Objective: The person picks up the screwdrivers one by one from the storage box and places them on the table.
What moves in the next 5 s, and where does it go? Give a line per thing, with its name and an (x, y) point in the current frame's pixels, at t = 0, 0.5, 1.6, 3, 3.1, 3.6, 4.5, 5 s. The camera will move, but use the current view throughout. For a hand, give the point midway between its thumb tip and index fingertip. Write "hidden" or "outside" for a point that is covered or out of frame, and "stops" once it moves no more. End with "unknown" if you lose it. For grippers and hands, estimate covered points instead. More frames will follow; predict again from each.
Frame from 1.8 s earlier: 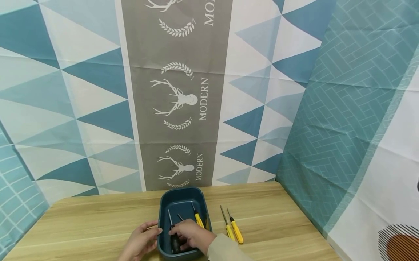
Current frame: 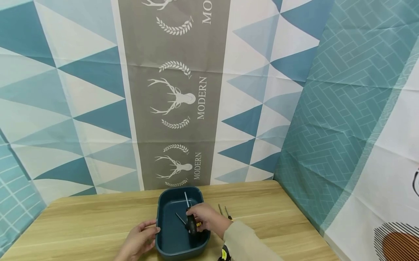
black screwdriver with thick handle: (191, 218) (195, 216) (206, 211) (219, 211) (220, 212) (226, 214) (234, 216) (239, 217)
right hand: (182, 214) (186, 212) (198, 208) (213, 208) (214, 208) (219, 210) (228, 212) (234, 213)

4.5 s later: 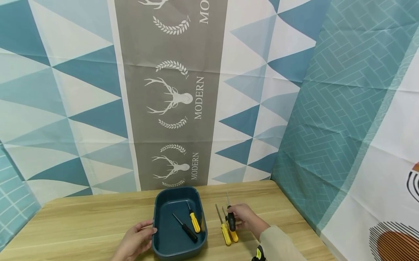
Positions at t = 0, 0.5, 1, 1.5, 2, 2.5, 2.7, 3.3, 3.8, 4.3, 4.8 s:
black screwdriver with thick handle: (231, 216) (236, 218) (239, 220) (241, 222) (239, 223) (238, 225) stops
right hand: (225, 212) (231, 213) (236, 218) (237, 221) (235, 222) (233, 223) stops

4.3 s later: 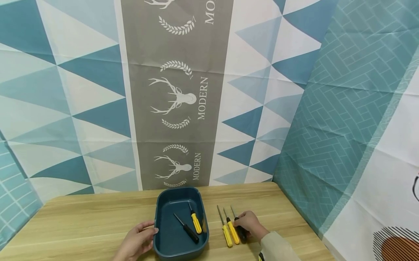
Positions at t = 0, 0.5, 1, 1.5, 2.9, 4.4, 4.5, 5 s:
left hand: (151, 229) (151, 229) (152, 228) (152, 228) (142, 223) (167, 215) (168, 215) (172, 218)
right hand: (234, 225) (234, 225) (234, 224) (236, 219) (206, 210) (200, 215) stops

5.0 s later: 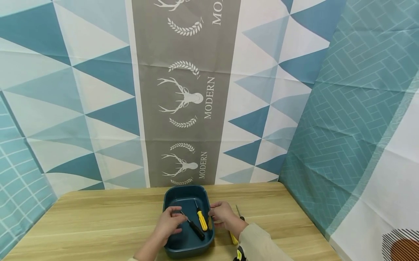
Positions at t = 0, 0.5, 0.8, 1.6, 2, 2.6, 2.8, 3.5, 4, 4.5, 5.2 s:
black screwdriver with slim handle: (191, 223) (191, 223) (191, 223) (191, 223) (195, 228) (196, 229) (195, 229) (193, 223) (192, 215) (188, 213) (171, 211)
left hand: (179, 214) (183, 218) (185, 222) (186, 227) (187, 227) (190, 227) (189, 226) (187, 223) (189, 215) (185, 214) (168, 212)

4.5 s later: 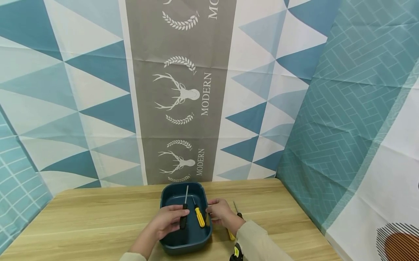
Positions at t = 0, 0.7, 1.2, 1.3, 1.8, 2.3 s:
black screwdriver with slim handle: (185, 210) (168, 208) (158, 209) (157, 209) (147, 212) (138, 215)
left hand: (182, 211) (165, 210) (156, 211) (154, 212) (144, 215) (135, 218)

